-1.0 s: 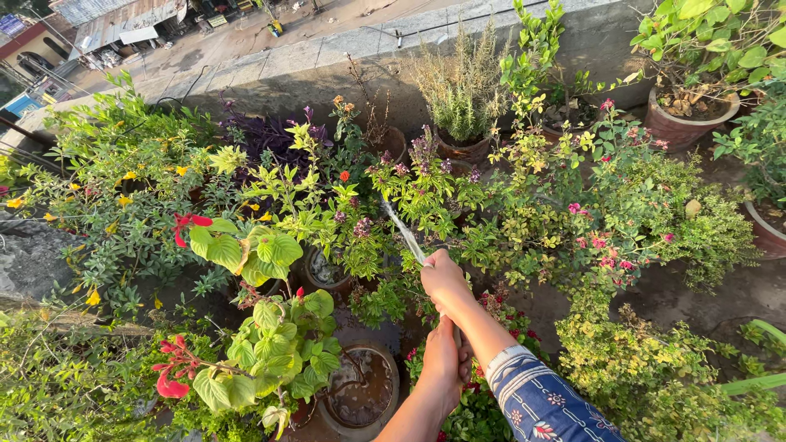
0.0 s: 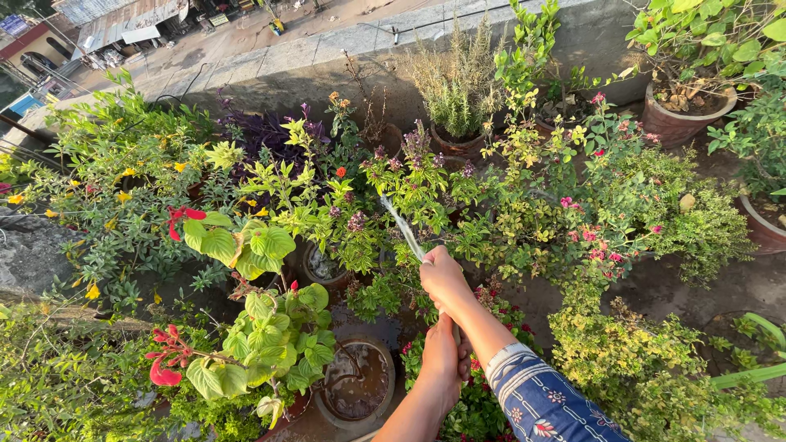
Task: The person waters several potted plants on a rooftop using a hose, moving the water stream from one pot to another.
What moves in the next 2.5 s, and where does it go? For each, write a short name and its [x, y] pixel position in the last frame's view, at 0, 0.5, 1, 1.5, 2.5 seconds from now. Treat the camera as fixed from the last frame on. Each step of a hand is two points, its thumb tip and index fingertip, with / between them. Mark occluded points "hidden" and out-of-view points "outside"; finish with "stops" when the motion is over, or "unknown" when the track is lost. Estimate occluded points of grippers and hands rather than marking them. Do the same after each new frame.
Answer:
garden hose: [456, 334] [456, 333] [455, 335] [451, 333] [440, 329]
left hand: [443, 309]/[461, 335] [443, 308]/[461, 336] [442, 309]/[460, 337] [438, 308]/[456, 335] [426, 307]/[438, 331]

